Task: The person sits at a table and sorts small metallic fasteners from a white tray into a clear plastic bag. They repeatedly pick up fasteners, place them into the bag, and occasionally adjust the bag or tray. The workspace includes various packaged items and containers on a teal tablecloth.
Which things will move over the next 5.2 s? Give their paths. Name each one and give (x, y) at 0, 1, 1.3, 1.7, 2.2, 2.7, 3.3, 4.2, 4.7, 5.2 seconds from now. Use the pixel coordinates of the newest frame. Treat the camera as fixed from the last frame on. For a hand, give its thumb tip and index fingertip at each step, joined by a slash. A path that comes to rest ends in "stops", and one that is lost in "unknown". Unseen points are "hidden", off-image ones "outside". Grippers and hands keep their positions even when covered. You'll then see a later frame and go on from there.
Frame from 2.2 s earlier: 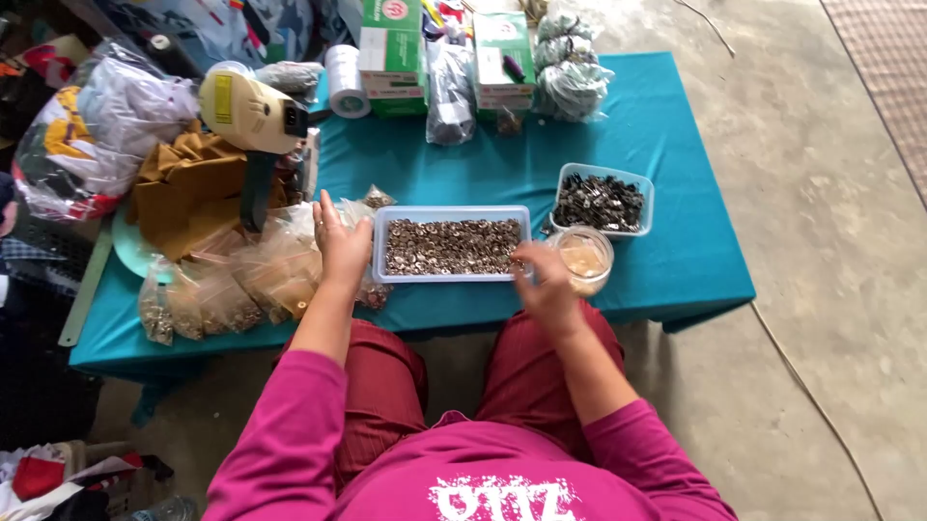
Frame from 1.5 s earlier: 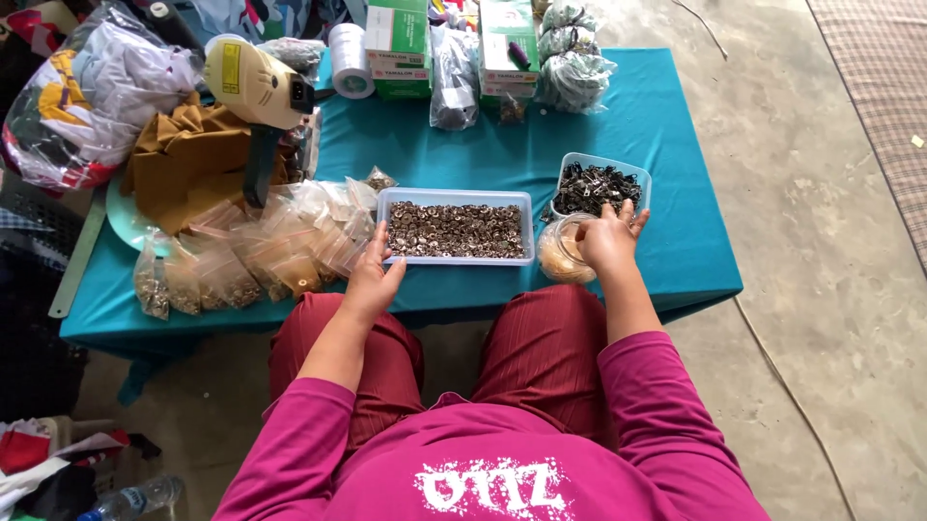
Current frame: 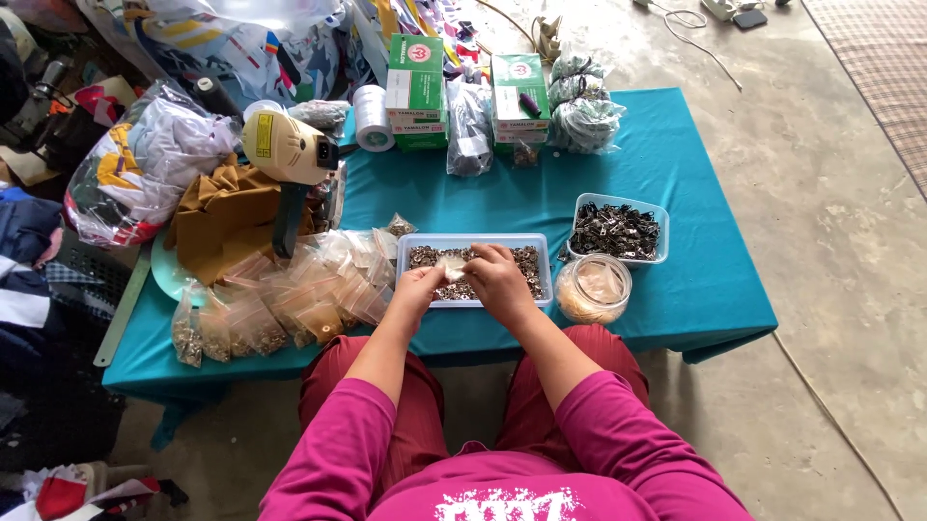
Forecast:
small clear plastic bag: (452, 268) (458, 269) (455, 283) (454, 284) (461, 293) (456, 306) (465, 284) (465, 283) (453, 266) (440, 261)
left hand: (446, 269)/(451, 276) (462, 271)/(465, 270) (461, 272)/(465, 271) (462, 274)/(456, 275) (468, 278)/(476, 287) (468, 277)/(470, 297) (473, 295)/(466, 260) (470, 293)/(469, 265) (464, 276)/(457, 253) (455, 266)/(439, 240)
right hand: (465, 273)/(464, 268) (473, 259)/(473, 263) (472, 267)/(476, 260) (464, 274)/(460, 263) (469, 288)/(465, 287) (469, 286)/(465, 289) (474, 277)/(466, 274) (481, 291)/(471, 286) (495, 248)/(491, 248) (508, 263)/(504, 257)

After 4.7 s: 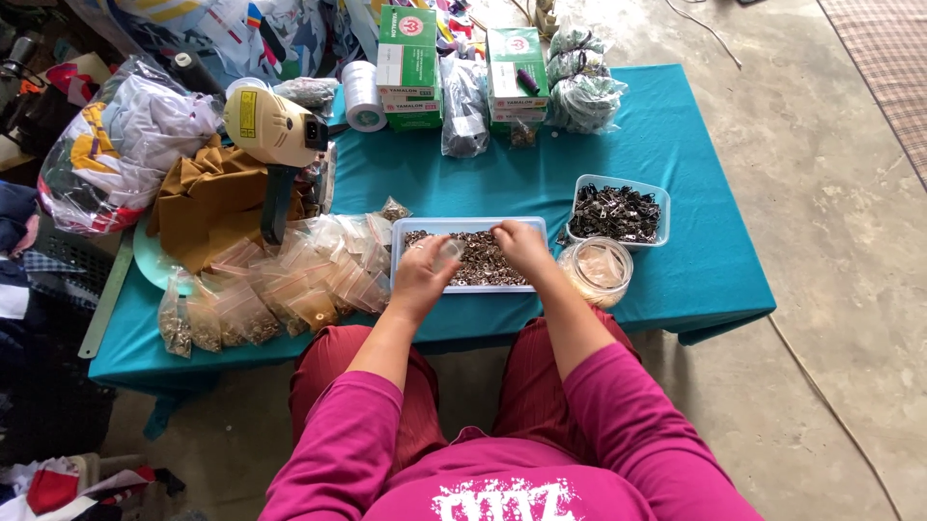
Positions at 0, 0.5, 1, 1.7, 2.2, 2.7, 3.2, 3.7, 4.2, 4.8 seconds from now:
left hand: (459, 264)/(451, 240) (449, 254)/(433, 227) (452, 256)/(436, 230) (450, 259)/(435, 232) (454, 262)/(442, 236) (467, 275)/(458, 252) (463, 266)/(452, 239) stops
right hand: (490, 234)/(486, 234) (503, 249)/(499, 243) (475, 277)/(494, 249) (489, 275)/(483, 269) (482, 243)/(479, 230) (485, 242)/(482, 224) (487, 231)/(484, 222) (485, 236)/(483, 222) (478, 246)/(472, 227) (478, 243)/(472, 223)

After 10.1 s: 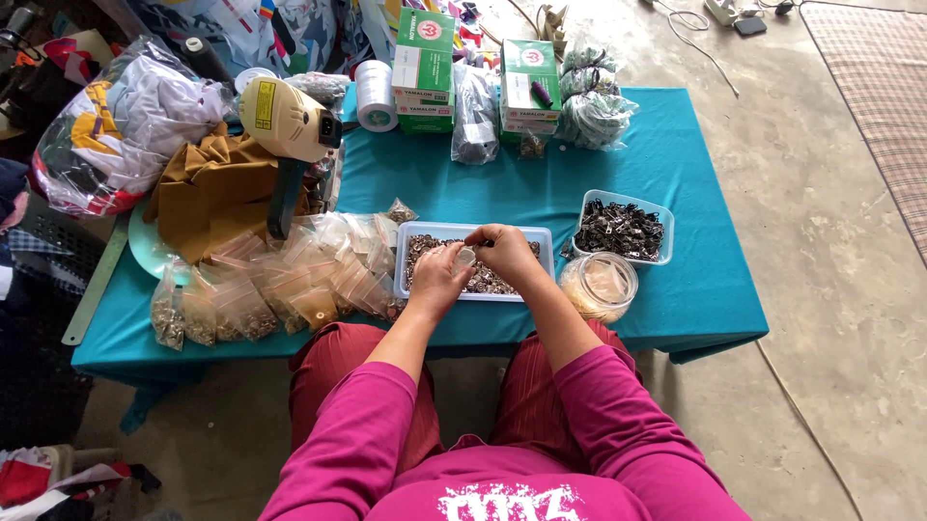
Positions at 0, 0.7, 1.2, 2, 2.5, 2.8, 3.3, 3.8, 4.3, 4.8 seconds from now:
small clear plastic bag: (463, 259) (464, 259) (462, 257) (459, 257) (451, 252) (440, 242) (440, 244) (441, 244) (462, 260) (462, 262)
left hand: (471, 269)/(464, 244) (472, 270)/(462, 244) (472, 268)/(461, 241) (470, 267)/(458, 228) (463, 259)/(447, 229) (449, 244)/(427, 222) (446, 245)/(431, 224) (448, 251)/(439, 225) (464, 275)/(463, 245) (465, 277)/(463, 247)
right hand: (477, 251)/(465, 243) (479, 251)/(463, 243) (476, 240)/(457, 235) (477, 281)/(467, 259) (485, 281)/(478, 276) (476, 290)/(474, 271) (488, 272)/(477, 260) (490, 248)/(487, 238) (483, 256)/(476, 238) (478, 255)/(471, 242)

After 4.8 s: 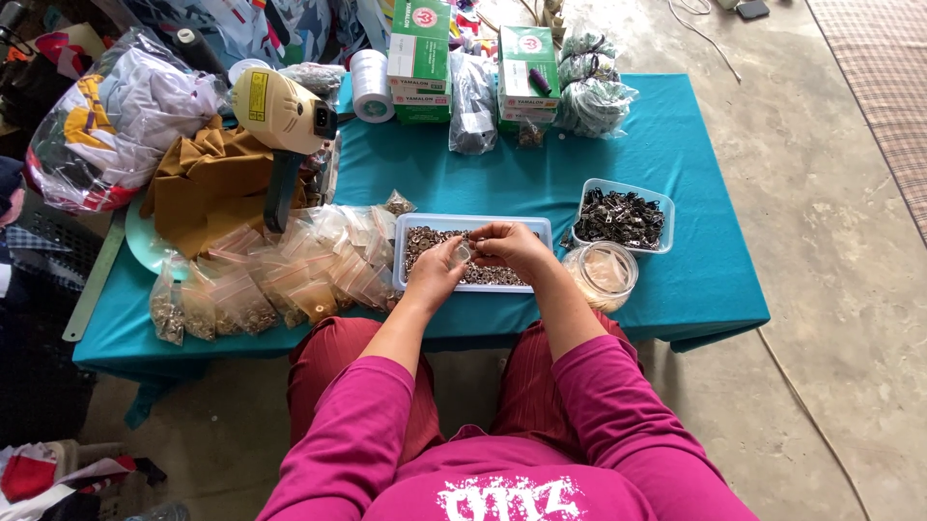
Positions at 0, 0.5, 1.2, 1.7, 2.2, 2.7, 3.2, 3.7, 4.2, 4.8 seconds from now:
small clear plastic bag: (461, 253) (460, 253) (460, 254) (460, 253) (460, 254) (457, 247) (456, 259) (462, 242) (461, 246) (419, 175)
left hand: (464, 269)/(462, 238) (463, 266)/(462, 238) (464, 266)/(463, 237) (463, 266)/(462, 237) (463, 266)/(463, 237) (459, 259)/(457, 229) (441, 252)/(444, 216) (477, 269)/(468, 263) (466, 271)/(473, 251) (403, 223)/(382, 197)
right hand: (477, 247)/(470, 233) (474, 248)/(467, 232) (474, 249)/(467, 232) (475, 249)/(470, 233) (474, 248)/(466, 232) (489, 248)/(476, 238) (458, 244)/(452, 236) (473, 219)/(471, 214) (468, 239)/(468, 233) (429, 173)/(421, 166)

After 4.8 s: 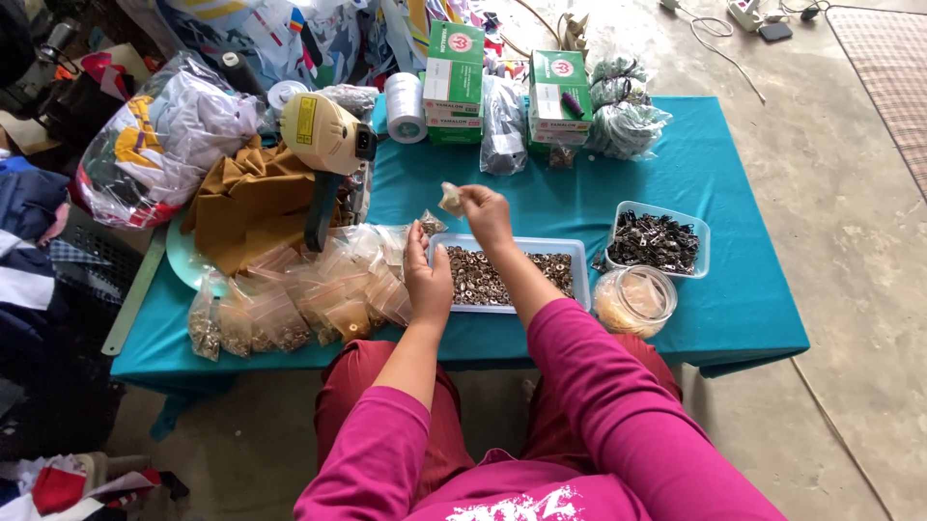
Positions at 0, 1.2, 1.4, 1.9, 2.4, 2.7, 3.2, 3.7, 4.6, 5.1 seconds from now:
small clear plastic bag: (452, 200) (460, 230) stops
small clear plastic bag: hidden hidden hidden hidden hidden hidden (562, 290) (509, 282) (514, 289) (500, 310)
left hand: (437, 248)/(417, 223) (457, 264)/(450, 239) (455, 265)/(452, 242) (480, 275)/(480, 252) (495, 279)/(499, 257) (502, 282)/(506, 260) (525, 283)/(517, 252) (514, 273)/(518, 274) (524, 299)/(521, 272) (510, 294)/(519, 286)
right hand: (461, 198)/(454, 191) (649, 279)/(648, 282) (653, 280)/(657, 280) (661, 288)/(665, 284) (651, 290)/(654, 286) (654, 283)/(649, 284) (589, 274)/(584, 268) (525, 271)/(527, 253) (520, 275)/(520, 271) (523, 304)/(520, 303)

